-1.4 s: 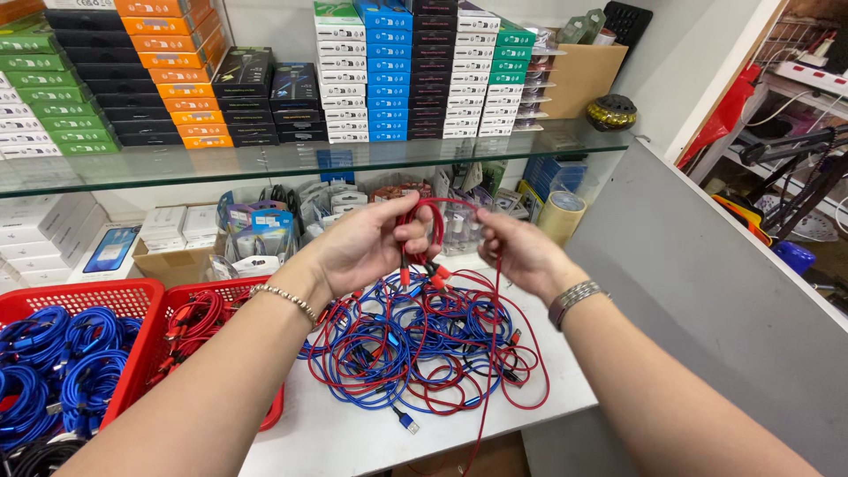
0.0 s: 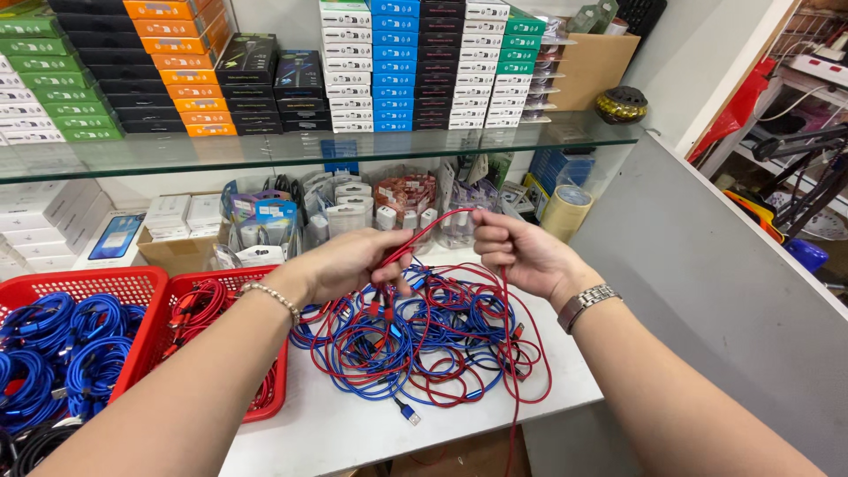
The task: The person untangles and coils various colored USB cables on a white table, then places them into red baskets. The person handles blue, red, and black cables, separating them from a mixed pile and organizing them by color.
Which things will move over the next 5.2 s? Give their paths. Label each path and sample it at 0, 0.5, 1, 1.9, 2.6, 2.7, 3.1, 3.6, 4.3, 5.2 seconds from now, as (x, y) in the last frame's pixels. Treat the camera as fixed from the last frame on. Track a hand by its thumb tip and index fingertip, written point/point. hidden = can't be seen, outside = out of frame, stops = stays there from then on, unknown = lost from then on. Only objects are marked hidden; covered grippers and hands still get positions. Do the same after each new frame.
red braided USB cable: (408, 246) (398, 257) (405, 244) (375, 255) (390, 270) (400, 290) (407, 280) (370, 278) (212, 340) (209, 371)
left hand: (410, 231)/(405, 267) (418, 209)/(424, 225) (396, 206)/(407, 225) (365, 207)/(379, 222) (399, 251)/(400, 284) (408, 250)/(411, 283) (405, 269)/(412, 271) (375, 276)/(362, 267) (203, 346)/(207, 335) (215, 388)/(210, 377)
right hand: (485, 212)/(478, 223) (403, 296)/(385, 314) (443, 261)/(440, 269) (398, 294)/(390, 298) (404, 273)/(411, 257) (406, 274)/(400, 268) (407, 264)/(405, 270) (385, 274)/(384, 272) (249, 325)/(253, 313) (245, 360)/(245, 347)

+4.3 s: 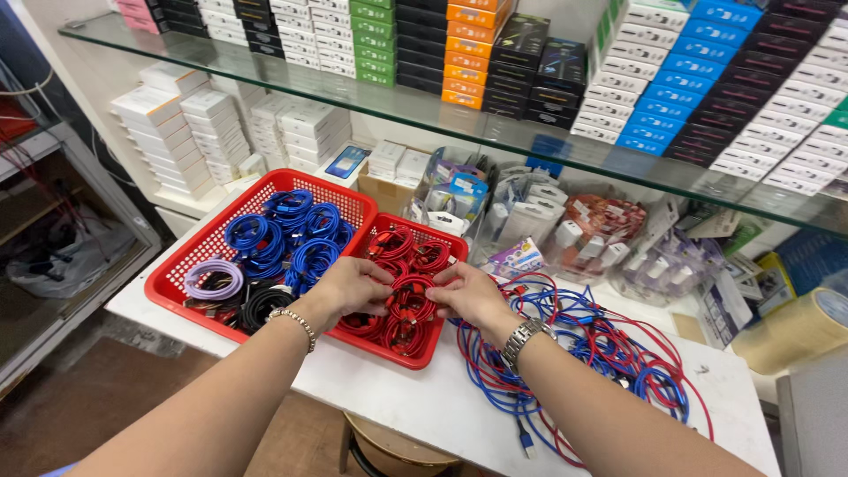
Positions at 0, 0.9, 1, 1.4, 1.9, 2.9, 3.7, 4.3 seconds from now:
red braided USB cable: (411, 295) (391, 316) (395, 319) (411, 321) (432, 325) stops
short black USB cable: hidden hidden hidden hidden hidden hidden outside (780, 282)
coiled blue USB cable: (660, 392) (660, 392) (660, 392) hidden hidden (756, 372) (731, 442) (731, 442)
left hand: (390, 290)/(394, 282) (380, 327)/(378, 315) (384, 327)/(383, 313) (508, 301)/(502, 290) (652, 353)/(638, 348) (660, 369)/(648, 365) (674, 342)/(677, 319) (718, 366)/(701, 349)
right hand: (430, 291)/(434, 282) (411, 317)/(413, 306) (414, 316)/(414, 304) (530, 288)/(528, 292) (650, 398)/(637, 386) (753, 364)/(741, 370) outside outside/(815, 222)

